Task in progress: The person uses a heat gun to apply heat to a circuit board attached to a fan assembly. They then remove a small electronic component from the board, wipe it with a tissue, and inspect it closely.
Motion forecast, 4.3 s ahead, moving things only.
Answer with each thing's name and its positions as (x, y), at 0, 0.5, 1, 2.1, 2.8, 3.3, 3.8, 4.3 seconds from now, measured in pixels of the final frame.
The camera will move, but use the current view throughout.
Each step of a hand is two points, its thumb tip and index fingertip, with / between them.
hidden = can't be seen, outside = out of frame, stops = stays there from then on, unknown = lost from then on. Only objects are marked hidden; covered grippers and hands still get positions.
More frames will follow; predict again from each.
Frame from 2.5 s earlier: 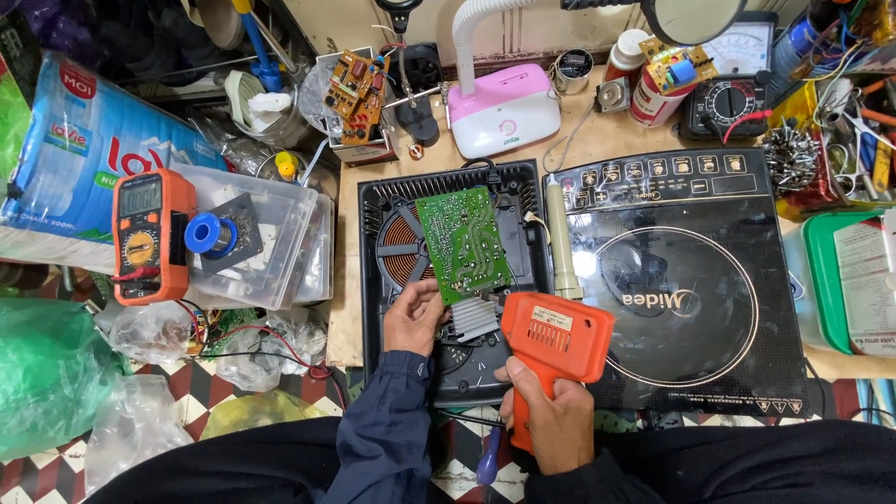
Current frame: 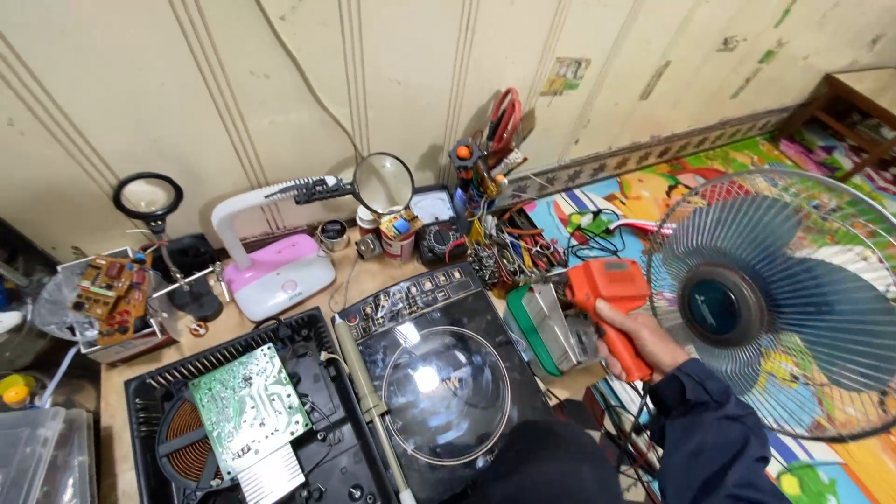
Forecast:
orange soldering gun: (610, 297) (594, 299) (543, 296) stops
small black electronic component: hidden hidden (301, 493) (183, 387) (175, 390) stops
right hand: (594, 305)/(598, 338) (587, 311)/(603, 345) (378, 441)/(367, 424) (199, 385)/(192, 375) (228, 378)/(222, 384) (219, 388)/(219, 399) (219, 377)/(209, 391) (228, 375)/(217, 387)

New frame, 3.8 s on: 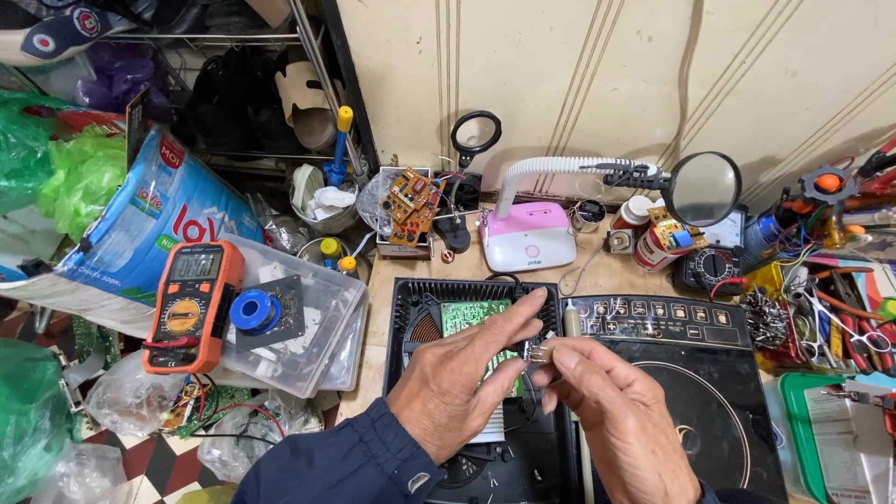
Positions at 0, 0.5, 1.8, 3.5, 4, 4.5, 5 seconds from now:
small black electronic component: (533, 351) (533, 346) (608, 337) hidden hidden hidden (697, 311)
white tissue: (332, 200) (332, 200) (332, 200) (332, 200) (332, 200) (337, 193) (321, 183)
left hand: (521, 365)/(539, 296) (520, 363)/(518, 278) (366, 220)/(433, 236) outside (285, 258)/(282, 235) (338, 205)/(330, 181) (296, 161)/(289, 185)
right hand: (560, 351)/(539, 355) (562, 351)/(543, 354) (623, 348)/(612, 329) unknown

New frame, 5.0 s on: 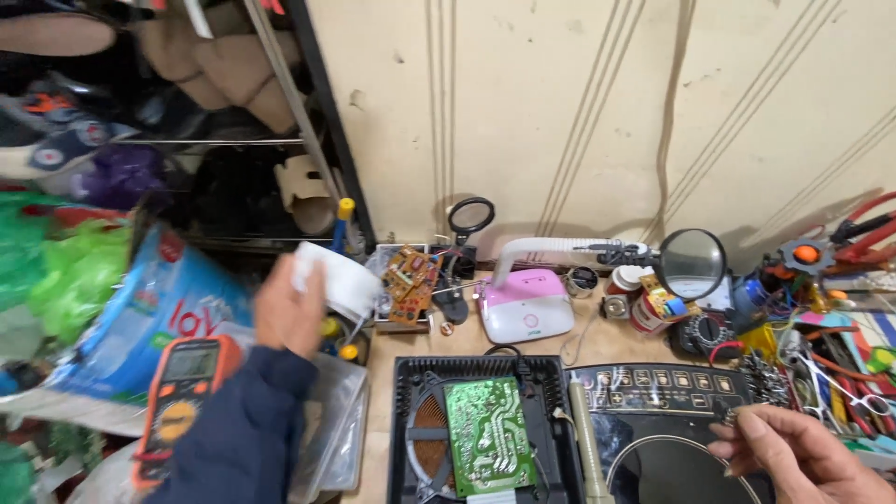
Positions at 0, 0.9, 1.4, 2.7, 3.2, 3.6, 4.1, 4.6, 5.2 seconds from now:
small black electronic component: (732, 416) outside outside (598, 433) (589, 439) (588, 437) (567, 442) (567, 429) (572, 431)
white tissue: (337, 280) outside (507, 481) (595, 442) (544, 427) (554, 446) (558, 452) (551, 452) (551, 443)
left hand: (317, 266)/(308, 288) outside (540, 481)/(536, 462) (609, 495)/(623, 463) (539, 448)/(544, 413) (562, 486)/(567, 433) (561, 496)/(569, 444) (558, 487)/(562, 443) (548, 474)/(549, 442)
right hand: (744, 423)/(732, 412) outside (632, 498)/(610, 475) (603, 462)/(597, 436) (613, 453)/(582, 418) (603, 462)/(591, 434) (576, 464)/(574, 439) (575, 456)/(577, 431) (579, 460)/(582, 438)

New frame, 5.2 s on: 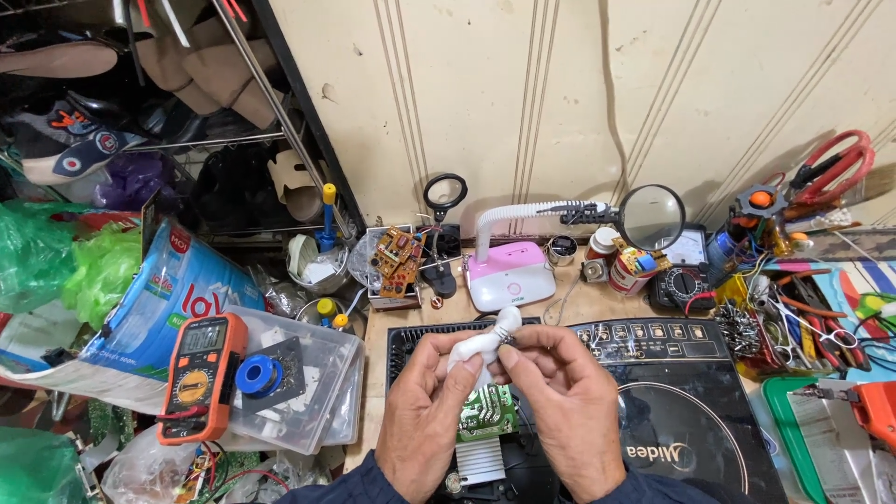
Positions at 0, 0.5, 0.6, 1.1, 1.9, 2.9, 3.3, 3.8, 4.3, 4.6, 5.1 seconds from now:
small black electronic component: (503, 335) (494, 338) (491, 337) (503, 329) (528, 341) (534, 354) (537, 359) (518, 370) (520, 365) (508, 358) (513, 345)
white tissue: (483, 343) (476, 346) (472, 350) (480, 352) (485, 379) (329, 251) (322, 261) stops
left hand: (473, 359)/(482, 342) (487, 360)/(484, 341) (485, 362)/(480, 342) (482, 359)/(488, 345) (463, 373)/(471, 359) (337, 248)/(326, 254) (362, 267)/(353, 244) (510, 390)/(522, 356) (504, 369)/(517, 346) (494, 366)/(504, 340) (488, 350)/(512, 355)
right hand: (507, 355)/(512, 340) (509, 352)/(497, 341) (502, 357)/(497, 351) (500, 349)/(520, 319) (536, 338)/(556, 313) unknown

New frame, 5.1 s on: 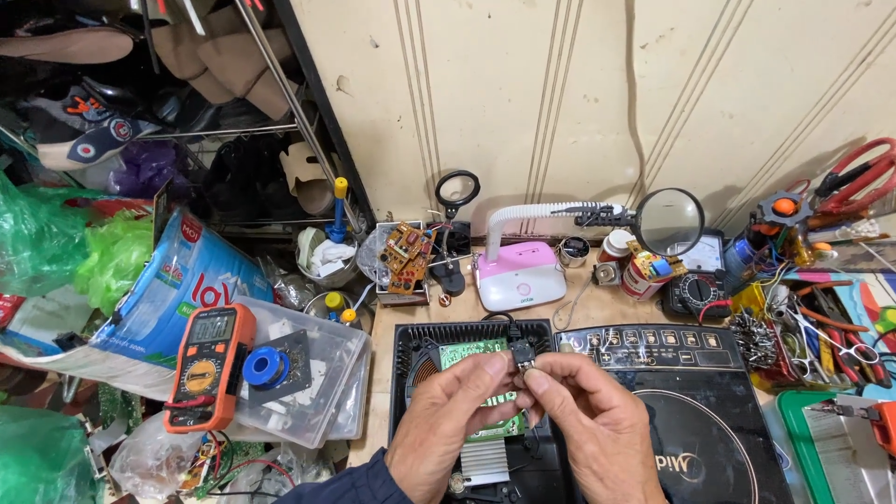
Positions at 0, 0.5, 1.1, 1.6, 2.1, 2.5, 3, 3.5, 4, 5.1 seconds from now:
small black electronic component: (522, 354) (505, 373) (495, 382) (488, 377) (485, 376) (489, 373) (490, 372) (490, 382) stops
left hand: (496, 360)/(520, 364) (493, 362)/(493, 377) (486, 363)/(486, 377) (478, 363)/(486, 375) (476, 364)/(487, 372) (483, 354)/(485, 378) (484, 358)/(495, 368) (484, 366)/(504, 377) (488, 368)/(515, 379) (489, 365)/(512, 376)
right hand: (533, 382)/(526, 376) (521, 387)/(505, 381) (512, 390)/(496, 389) (507, 396)/(494, 388) (498, 399)/(494, 384) (508, 388)/(492, 382) (500, 409)/(500, 388) (495, 417)/(498, 403) (500, 419)/(502, 405) (501, 409)/(502, 397)

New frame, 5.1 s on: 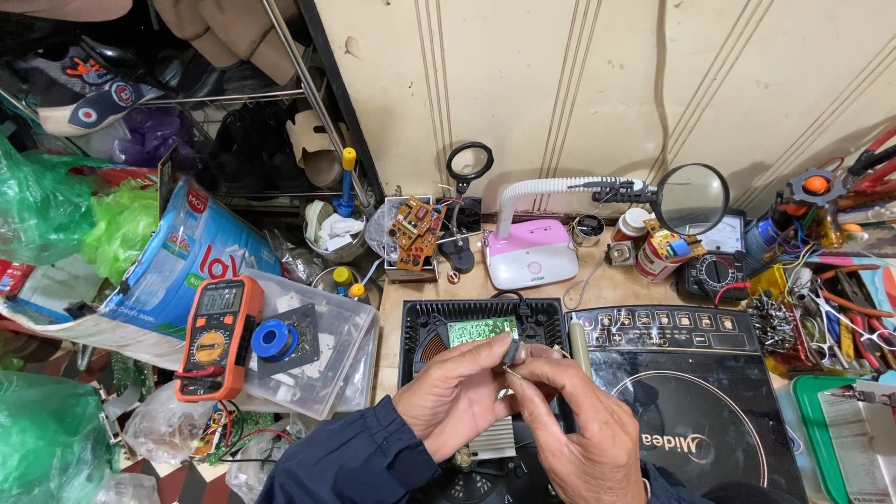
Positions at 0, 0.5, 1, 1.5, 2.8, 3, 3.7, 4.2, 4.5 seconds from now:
small black electronic component: (511, 353) (519, 343) (516, 345) (518, 339) (532, 341) (529, 343) (525, 342) (524, 357) (523, 358)
left hand: (505, 338)/(529, 350) (506, 335)/(504, 349) (506, 338)/(505, 350) (500, 332)/(502, 354) (517, 364)/(518, 350) (520, 364)/(513, 352) (500, 345)/(507, 347) (509, 358)/(513, 357) (510, 364)/(512, 365)
right hand: (517, 383)/(519, 371) (525, 372)/(519, 367) (526, 368)/(517, 362) (531, 363)/(520, 362) (536, 361)/(520, 360) (531, 365)/(517, 367) (550, 343)/(522, 342) (538, 358)/(525, 354) (535, 363)/(522, 365)

